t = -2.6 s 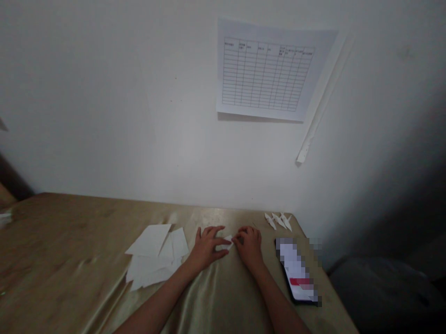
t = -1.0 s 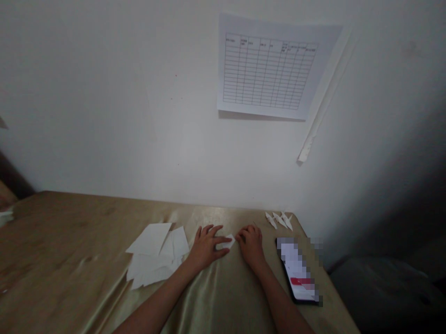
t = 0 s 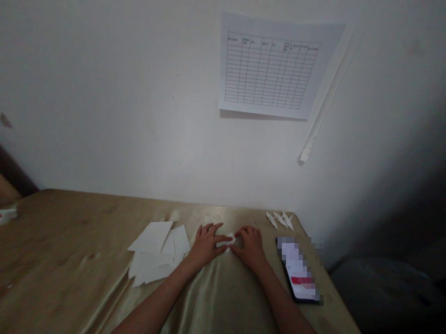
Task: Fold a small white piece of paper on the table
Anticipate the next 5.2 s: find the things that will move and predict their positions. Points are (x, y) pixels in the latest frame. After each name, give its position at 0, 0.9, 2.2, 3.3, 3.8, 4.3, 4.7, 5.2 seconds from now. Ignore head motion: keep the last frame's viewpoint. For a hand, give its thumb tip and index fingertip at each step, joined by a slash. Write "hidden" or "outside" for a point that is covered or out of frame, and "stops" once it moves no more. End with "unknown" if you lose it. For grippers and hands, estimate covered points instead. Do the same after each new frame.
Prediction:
right hand: (232, 246)/(235, 237) (238, 240)/(237, 238) (237, 237)/(236, 236) (229, 251)/(234, 238) (237, 247)/(232, 237) (233, 244)/(231, 240) stops

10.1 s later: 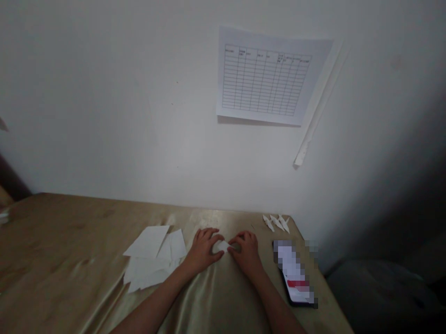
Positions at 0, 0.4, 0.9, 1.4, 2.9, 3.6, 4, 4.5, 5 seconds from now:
right hand: (230, 249)/(229, 244) (231, 250)/(229, 244) (240, 249)/(229, 243) (232, 250)/(232, 247) (232, 245)/(230, 243) (232, 245)/(228, 245) (230, 249)/(229, 248) stops

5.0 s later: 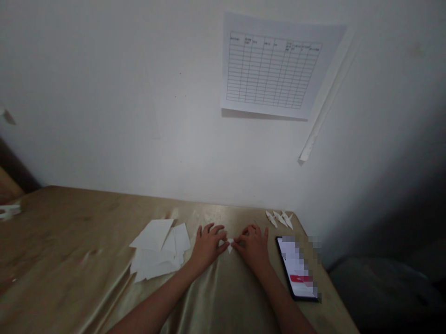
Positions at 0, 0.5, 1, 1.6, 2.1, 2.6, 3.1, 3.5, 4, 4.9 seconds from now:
right hand: (233, 243)/(235, 243) (235, 244)/(235, 240) (233, 244)/(230, 240) (234, 241)/(234, 240) (235, 238)/(236, 237) (238, 240)/(233, 236) (236, 244)/(231, 238) (236, 244)/(231, 239) (237, 243)/(234, 242) (232, 249)/(229, 250)

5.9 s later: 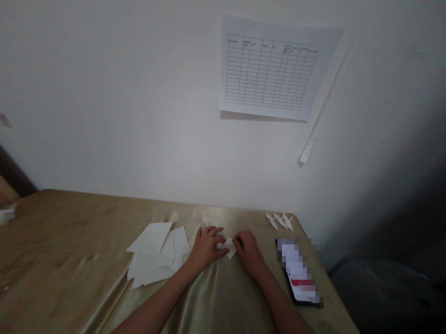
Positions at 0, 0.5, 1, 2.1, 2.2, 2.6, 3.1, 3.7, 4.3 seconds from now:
left hand: (227, 251)/(227, 245) (225, 246)/(228, 242) stops

